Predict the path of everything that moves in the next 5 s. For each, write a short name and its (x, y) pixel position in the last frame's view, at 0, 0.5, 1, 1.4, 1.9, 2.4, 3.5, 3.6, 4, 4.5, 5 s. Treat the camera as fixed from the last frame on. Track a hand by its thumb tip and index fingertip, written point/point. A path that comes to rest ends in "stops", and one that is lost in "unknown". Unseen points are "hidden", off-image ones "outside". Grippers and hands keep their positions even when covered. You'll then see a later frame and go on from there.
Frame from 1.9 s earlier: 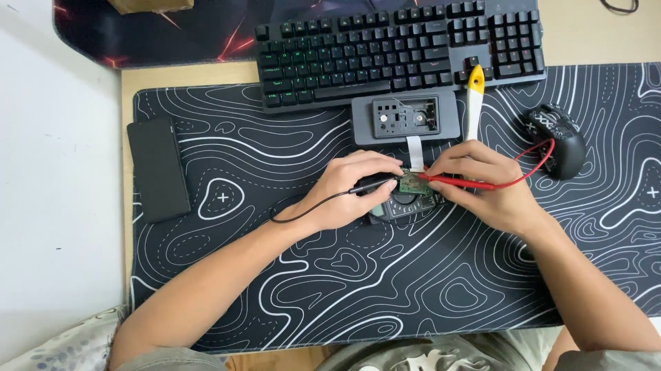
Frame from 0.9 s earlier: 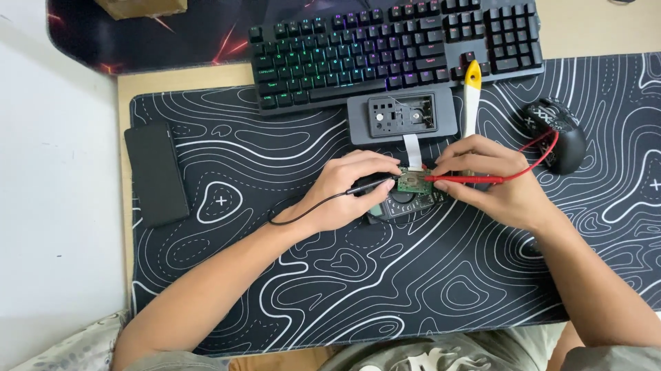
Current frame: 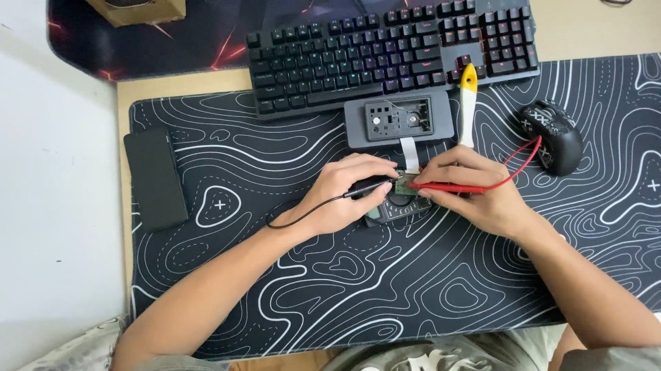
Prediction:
right hand: (420, 191)/(416, 180) (425, 193)/(420, 181) (424, 192)/(417, 179) (427, 193)/(420, 179) (436, 193)/(428, 179) (435, 198)/(425, 184) (434, 191)/(425, 180) stops

